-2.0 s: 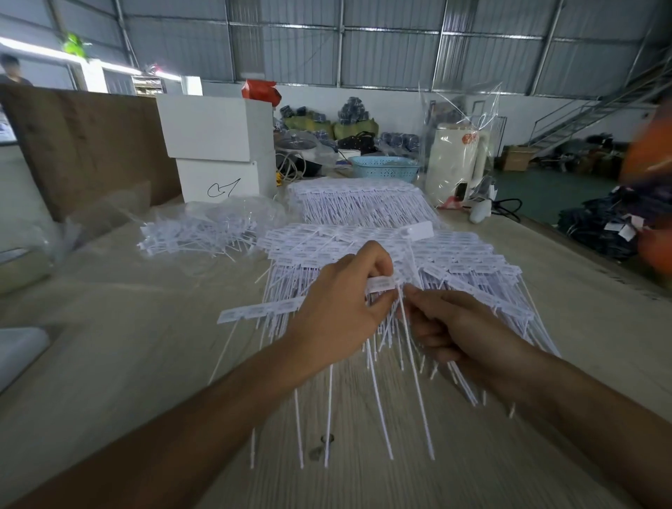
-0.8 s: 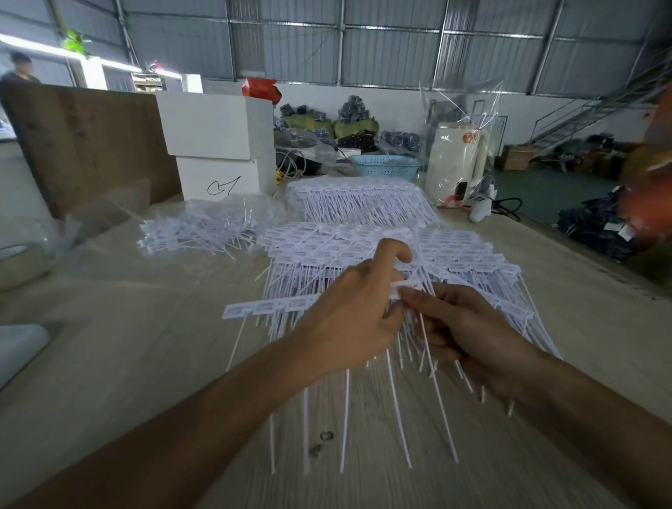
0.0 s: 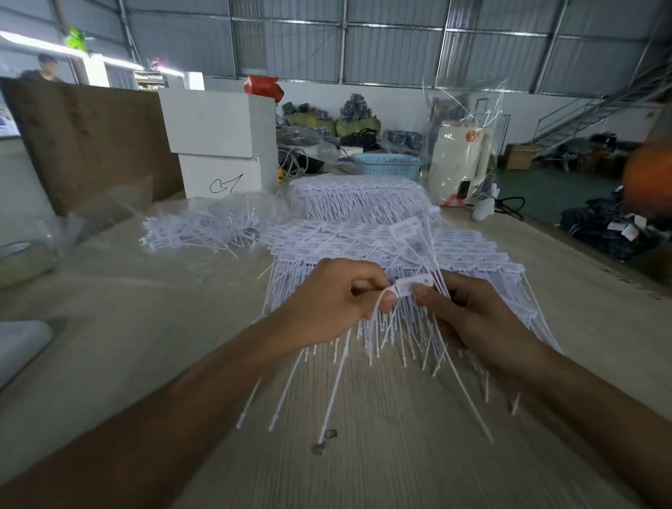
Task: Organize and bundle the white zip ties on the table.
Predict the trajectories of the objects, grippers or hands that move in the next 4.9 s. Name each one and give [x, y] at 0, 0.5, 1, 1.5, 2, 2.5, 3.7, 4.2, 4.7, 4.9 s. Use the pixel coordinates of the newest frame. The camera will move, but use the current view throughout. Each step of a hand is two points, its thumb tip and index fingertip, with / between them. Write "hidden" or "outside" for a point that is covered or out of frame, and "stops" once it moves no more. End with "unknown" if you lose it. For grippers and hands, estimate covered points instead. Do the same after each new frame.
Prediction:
strip of white zip ties: [391, 291] [391, 289] [390, 294] [381, 287] [370, 268] [366, 266] [396, 289] [396, 283] [392, 278] [380, 275]
bundle of white zip ties: [433, 262] [432, 265] [414, 281] [432, 261] [426, 262] [426, 265] [438, 261] [433, 262] [433, 266] [425, 270]
left hand: [393, 294]/[389, 299] [392, 292]/[398, 286] [383, 289]/[397, 283] [389, 285]/[404, 279] [390, 265]/[386, 270] [383, 267]/[388, 250] [388, 285]/[394, 289] [393, 288]/[399, 278] [386, 281]/[396, 275] [379, 268]/[392, 267]
right hand: [416, 283]/[418, 306] [418, 279]/[426, 318] [402, 302]/[407, 328] [424, 271]/[425, 307] [420, 275]/[411, 313] [422, 276]/[410, 305] [422, 278]/[413, 316] [418, 276]/[418, 320] [420, 275]/[415, 318] [413, 285]/[405, 321]

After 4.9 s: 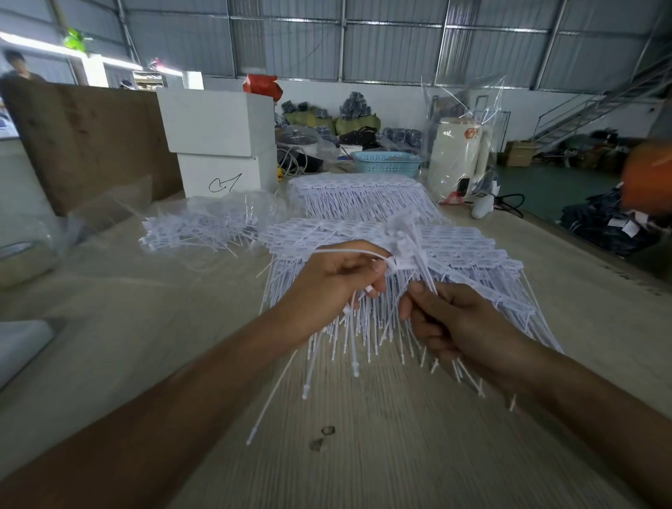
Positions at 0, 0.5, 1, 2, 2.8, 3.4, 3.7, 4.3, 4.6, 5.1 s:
strip of white zip ties: [378, 273] [372, 274] [363, 283] [392, 282] [388, 281] [365, 254] [355, 267] [388, 281] [397, 276] [397, 287]
bundle of white zip ties: [422, 268] [421, 265] [455, 251] [435, 258] [430, 261] [426, 270] [434, 265] [434, 263] [444, 256] [455, 252]
left hand: [377, 265]/[390, 264] [372, 262]/[381, 258] [378, 267]/[388, 264] [384, 280]/[387, 278] [381, 284]/[384, 275] [362, 260]/[363, 249] [374, 274]/[375, 257] [394, 287]/[401, 257] [387, 282]/[387, 260] [382, 278]/[393, 291]
right hand: [411, 282]/[403, 318] [412, 279]/[406, 316] [446, 260]/[435, 291] [420, 271]/[408, 302] [417, 275]/[416, 309] [413, 289]/[430, 311] [419, 283]/[419, 309] [415, 286]/[407, 304] [422, 275]/[410, 297] [423, 274]/[411, 293]

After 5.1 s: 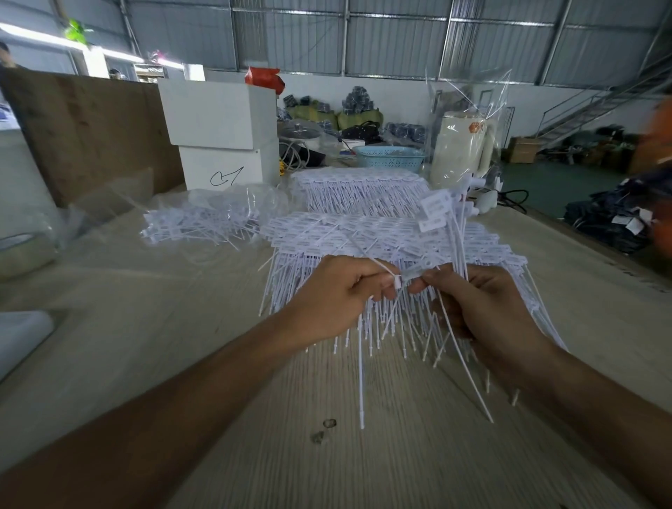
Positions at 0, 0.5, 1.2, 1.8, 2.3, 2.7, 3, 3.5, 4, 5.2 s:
strip of white zip ties: [399, 281] [371, 268] [369, 255] [358, 262] [359, 273] [386, 285] [394, 278] [399, 285] [398, 273] [365, 266]
bundle of white zip ties: [458, 247] [438, 254] [425, 264] [428, 263] [429, 258] [429, 259] [444, 250] [447, 250] [439, 253] [414, 275]
left hand: [384, 273]/[395, 286] [372, 253]/[383, 251] [364, 246]/[376, 236] [360, 248]/[379, 242] [376, 274]/[380, 257] [396, 284]/[405, 276] [384, 290]/[397, 264] [385, 283]/[387, 288] [379, 268]/[389, 268] [367, 260]/[378, 254]
right hand: [425, 269]/[413, 288] [421, 270]/[402, 298] [413, 285]/[426, 312] [411, 287]/[423, 314] [416, 275]/[406, 303] [408, 279]/[413, 307] [419, 271]/[427, 299] [425, 269]/[429, 302] [422, 265]/[431, 301] [404, 291]/[405, 324]

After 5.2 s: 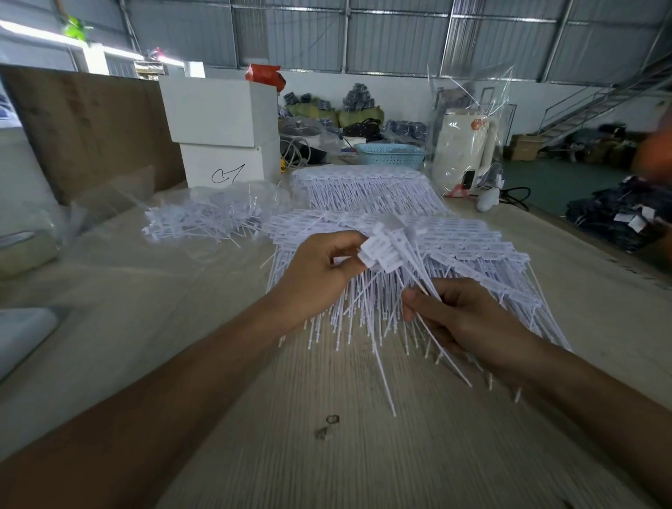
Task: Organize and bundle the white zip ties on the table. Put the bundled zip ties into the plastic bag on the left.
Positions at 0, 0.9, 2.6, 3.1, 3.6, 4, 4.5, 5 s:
bundle of white zip ties: [417, 271] [421, 258] hidden hidden hidden hidden hidden hidden
clear plastic bag of zip ties: [207, 215] [207, 215] [153, 195] [125, 202] [155, 207] [204, 217] stops
strip of white zip ties: [467, 271] [467, 271] hidden hidden hidden [380, 234] [397, 231] [396, 228]
left hand: [370, 256]/[380, 250] [376, 249]/[374, 229] [194, 174]/[187, 156] [202, 194]/[201, 190] [190, 206]/[195, 205] [259, 227]/[262, 198] [307, 253]/[307, 227] [315, 247]/[320, 229]
right hand: [407, 287]/[408, 320] [409, 277]/[402, 304] unknown

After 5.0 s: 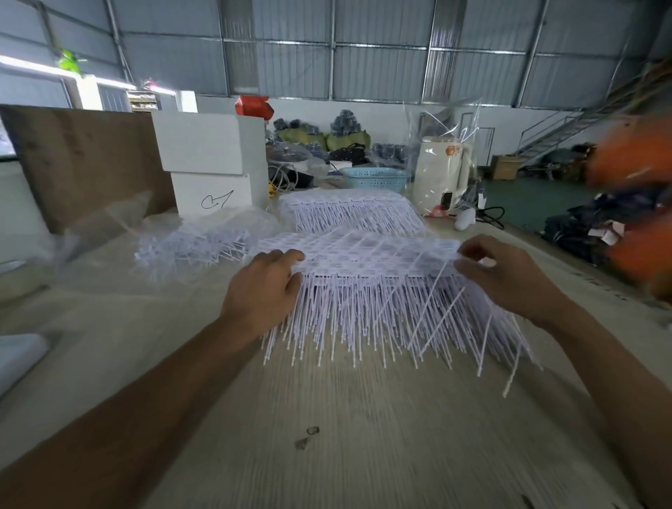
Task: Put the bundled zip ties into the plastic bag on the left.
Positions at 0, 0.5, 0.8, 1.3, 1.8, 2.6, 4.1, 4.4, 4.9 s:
strip of white zip ties: [373, 250] [378, 262] [383, 245] [336, 272] [335, 304] [266, 225] [272, 324] stops
small bunch of white zip ties: hidden hidden hidden hidden hidden hidden hidden [433, 267] [399, 300]
left hand: [298, 269]/[302, 253] [340, 271]/[344, 250] [344, 275]/[351, 243] [260, 225]/[270, 220] [301, 214]/[311, 193] [367, 249]/[359, 248] [378, 295]/[371, 316] [383, 308]/[387, 296] [375, 303]/[374, 296]
right hand: [455, 260]/[457, 259] [449, 267]/[444, 264] [456, 255]/[449, 240] [417, 299]/[399, 286] [402, 319]/[379, 300] [411, 272]/[406, 269] [395, 288]/[387, 291] [424, 265]/[421, 261] [401, 293]/[390, 294]

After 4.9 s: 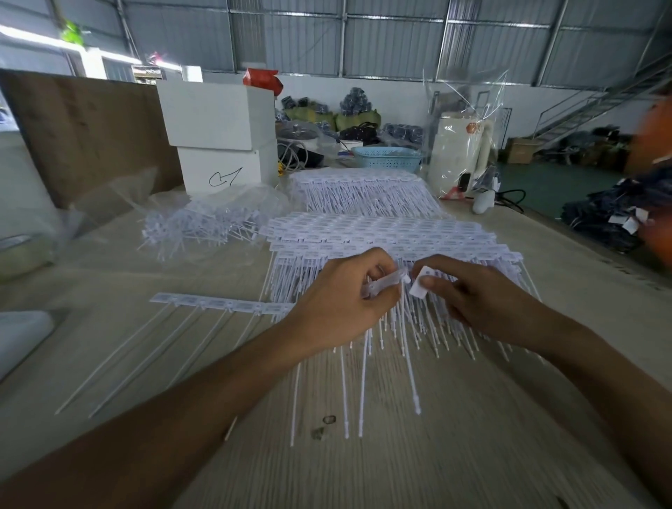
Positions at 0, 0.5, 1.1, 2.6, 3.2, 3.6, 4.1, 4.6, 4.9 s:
strip of white zip ties: [284, 309] [282, 307] [280, 303] [270, 315] [292, 289] [278, 307] [282, 306] [262, 310] [255, 307]
small bunch of white zip ties: [422, 284] [421, 272] [426, 257] [421, 262] [436, 250] [434, 241] [415, 263] [431, 247] [426, 245]
left hand: [397, 286]/[396, 279] [389, 283]/[403, 253] [386, 285]/[387, 262] [385, 278]/[389, 292] [392, 310]/[402, 285] [393, 296]/[395, 274] [395, 290]/[385, 272] [396, 290]/[389, 263] [379, 287]/[377, 270]
right hand: [425, 276]/[412, 278] [414, 260]/[407, 301] [417, 263]/[425, 287] [410, 267]/[423, 292] [437, 243]/[447, 279] [428, 243]/[405, 269] [395, 278]/[393, 309] [413, 264]/[410, 291] [408, 260]/[405, 292]

